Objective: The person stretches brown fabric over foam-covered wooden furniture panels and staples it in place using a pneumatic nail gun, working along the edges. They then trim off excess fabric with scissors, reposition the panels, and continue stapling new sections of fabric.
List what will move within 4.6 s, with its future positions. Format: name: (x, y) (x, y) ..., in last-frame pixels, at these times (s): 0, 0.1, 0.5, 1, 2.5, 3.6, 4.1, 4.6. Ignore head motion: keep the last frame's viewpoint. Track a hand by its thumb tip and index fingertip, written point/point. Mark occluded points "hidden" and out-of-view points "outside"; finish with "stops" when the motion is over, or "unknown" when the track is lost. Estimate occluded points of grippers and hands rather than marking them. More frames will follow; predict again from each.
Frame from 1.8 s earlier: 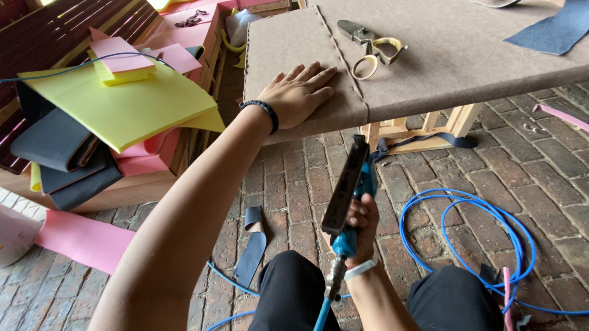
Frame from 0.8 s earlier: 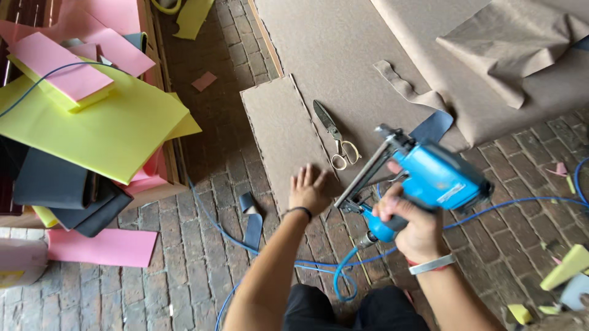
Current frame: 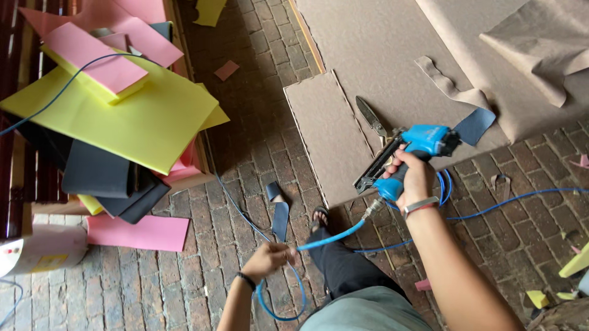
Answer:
blue pneumatic staple gun: (408, 158) (394, 156) (361, 144) (348, 158) (318, 156) (266, 185) (316, 221) (346, 226)
blue air hose: (322, 242) (312, 227) (276, 184) (261, 155) (234, 122) (234, 112) (247, 157) (253, 182)
brass-handled scissors: (375, 123) (375, 123) (375, 123) (375, 123) (375, 123) (375, 123) (375, 123) (380, 162)
left hand: (294, 252)/(293, 263) (285, 228)/(281, 231) (256, 174)/(252, 175) (254, 140)/(255, 137) (314, 105)/(338, 102) (307, 101)/(331, 99) (330, 147)/(353, 143) (357, 171)/(367, 167)
right hand: (399, 151)/(402, 152) (385, 149)/(389, 147) (352, 139)/(356, 138) (341, 150)/(344, 151) (309, 149)/(315, 152) (269, 177)/(279, 187) (317, 210)/(311, 212) (339, 216)/(340, 219)

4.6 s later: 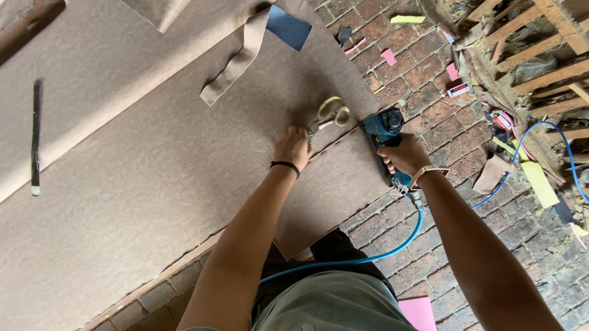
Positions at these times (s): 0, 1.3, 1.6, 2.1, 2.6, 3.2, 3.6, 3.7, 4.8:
blue pneumatic staple gun: (388, 143) (352, 159) (341, 166) (339, 168) (336, 163) (240, 196) (92, 228) (77, 231) outside
blue air hose: (373, 259) (368, 262) (365, 265) (369, 262) (349, 258) (216, 290) (136, 328) (128, 329) outside
brass-handled scissors: (319, 121) (282, 138) (282, 136) (285, 137) (226, 177) (132, 250) (46, 326) outside outside
left hand: (308, 144)/(300, 134) (286, 160)/(273, 146) (286, 160)/(273, 146) (284, 161)/(273, 147) (234, 200)/(219, 186) (155, 246)/(157, 248) (81, 306)/(85, 309) (74, 314)/(78, 317) outside
right hand: (379, 152)/(380, 151) (349, 165)/(352, 168) (339, 175)/(339, 172) (335, 176)/(335, 172) (332, 166)/(331, 163) (254, 178)/(252, 171) (118, 208)/(113, 201) (103, 208)/(100, 204) outside

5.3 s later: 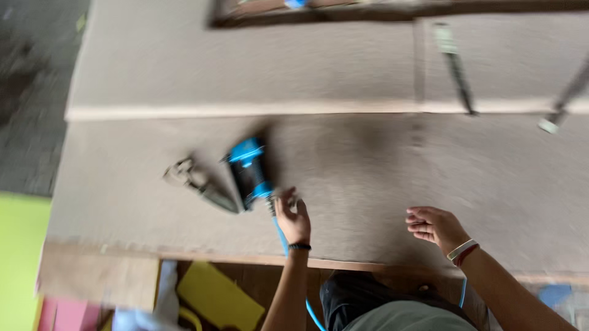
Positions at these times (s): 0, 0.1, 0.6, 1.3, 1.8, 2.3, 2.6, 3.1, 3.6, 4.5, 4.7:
left hand: (298, 201)/(293, 189) (355, 210)/(357, 199) outside outside outside outside outside outside outside outside outside
right hand: (416, 209)/(407, 210) (477, 226)/(463, 224) outside outside outside outside outside outside outside outside outside

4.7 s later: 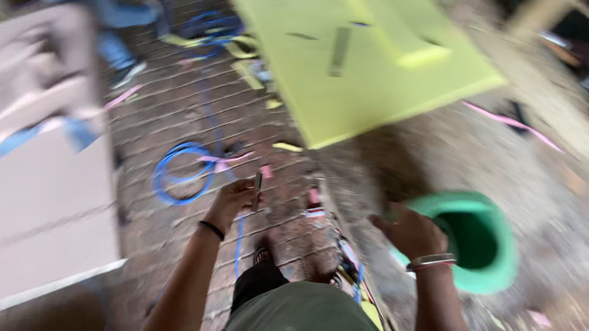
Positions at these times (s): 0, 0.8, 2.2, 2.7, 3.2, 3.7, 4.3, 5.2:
strip of staples: (257, 190) (18, 249) outside outside outside outside outside outside
brown fabric piece: (37, 69) (37, 69) outside outside outside outside outside outside
left hand: (255, 191)/(258, 185) (47, 241)/(59, 234) outside outside outside outside outside outside
right hand: (374, 217)/(394, 208) (100, 198)/(101, 182) outside outside outside outside outside outside

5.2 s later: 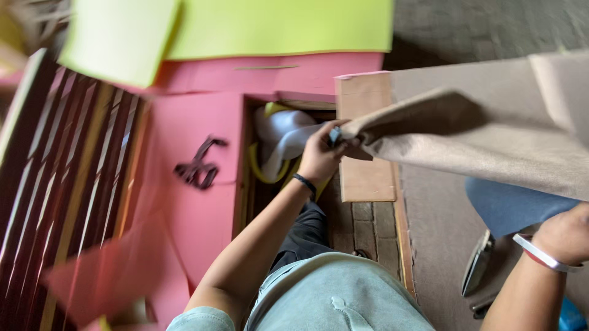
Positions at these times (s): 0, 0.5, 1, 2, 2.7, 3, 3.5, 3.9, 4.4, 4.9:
strip of staples: (334, 137) (346, 85) (449, 166) (472, 157) stops
brown fabric piece: (469, 147) (387, 186) (386, 191) (389, 179) (387, 174) (391, 163) (389, 134) (437, 159) (407, 146) (367, 164)
left hand: (350, 143)/(350, 124) (347, 97)/(348, 86) (440, 172)/(457, 159) (426, 232)/(449, 212) (428, 233)/(438, 230) (371, 236)/(390, 234) (343, 191)/(340, 200) (383, 157)/(390, 162) (354, 118)/(362, 106) (362, 189)/(375, 166)
right hand: (569, 196)/(566, 199) (359, 246)/(372, 242) (364, 250)/(372, 253) (382, 272)/(407, 261) (395, 268)/(419, 266) (411, 209)/(441, 197) (452, 125)/(456, 123) (389, 167)/(386, 165) (449, 237)/(456, 238) (359, 240)/(366, 244)

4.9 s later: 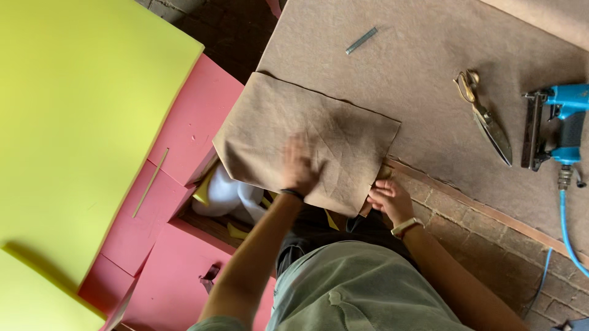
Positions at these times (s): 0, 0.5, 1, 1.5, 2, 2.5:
blue pneumatic staple gun: (558, 124) (558, 124) (558, 124) (558, 124) (564, 139) (520, 129)
blue air hose: (566, 234) (566, 234) (566, 234) (566, 234) outside (516, 243)
brown fabric piece: (306, 143) (310, 148) (311, 154) (303, 149) stops
left hand: (326, 160)/(310, 132) (285, 131)/(262, 109) (316, 101)/(306, 73) (390, 191)/(390, 159) (424, 177)/(426, 167) (457, 148)/(469, 110)
right hand: (372, 191)/(376, 183) (369, 183)/(385, 170) (372, 195)/(385, 169) (508, 153)/(527, 143) (548, 133)/(553, 132) (519, 128)/(495, 114)

